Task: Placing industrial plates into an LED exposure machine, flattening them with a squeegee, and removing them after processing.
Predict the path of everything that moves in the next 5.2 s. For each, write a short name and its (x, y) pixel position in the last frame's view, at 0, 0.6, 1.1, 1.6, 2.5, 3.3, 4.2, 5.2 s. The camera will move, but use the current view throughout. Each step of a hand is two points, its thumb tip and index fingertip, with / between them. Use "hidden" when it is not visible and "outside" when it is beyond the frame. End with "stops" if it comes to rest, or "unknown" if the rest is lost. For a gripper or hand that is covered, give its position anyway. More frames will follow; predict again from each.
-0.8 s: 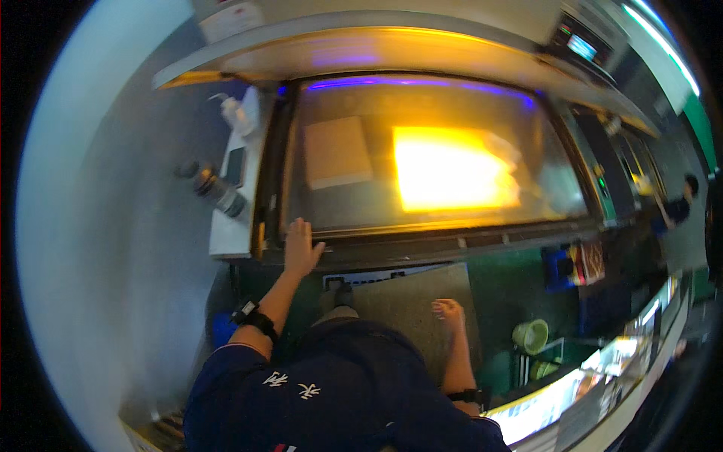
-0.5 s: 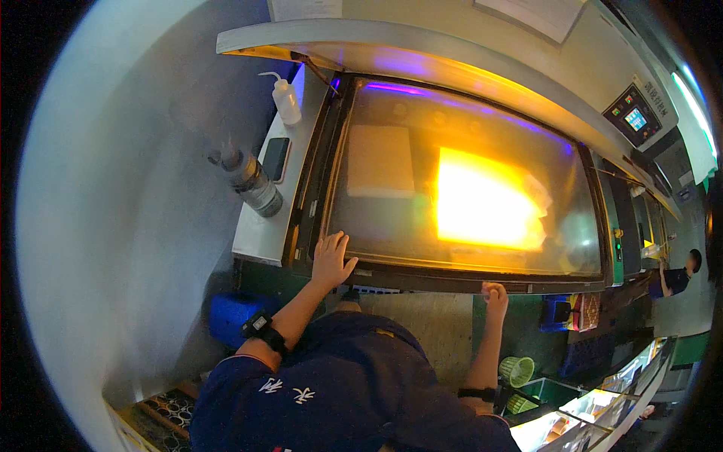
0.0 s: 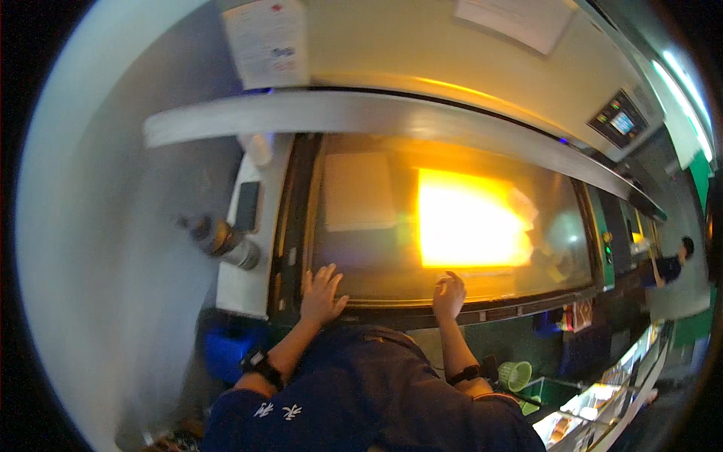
left hand: (346, 297)/(338, 275) (331, 295)/(327, 276) stops

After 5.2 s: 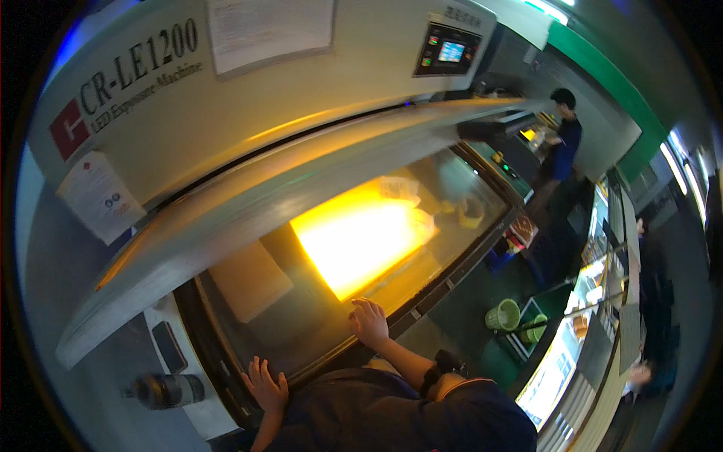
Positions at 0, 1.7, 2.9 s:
grey machine lid with black handle: (316, 169) (316, 169) (401, 134)
grey patterned plate: hidden (568, 262) (389, 190)
left hand: (280, 376)/(265, 363) (360, 327)/(346, 313) (465, 140)/(478, 133)
right hand: (353, 319)/(353, 315) (576, 286)/(576, 279) (415, 250)/(404, 231)

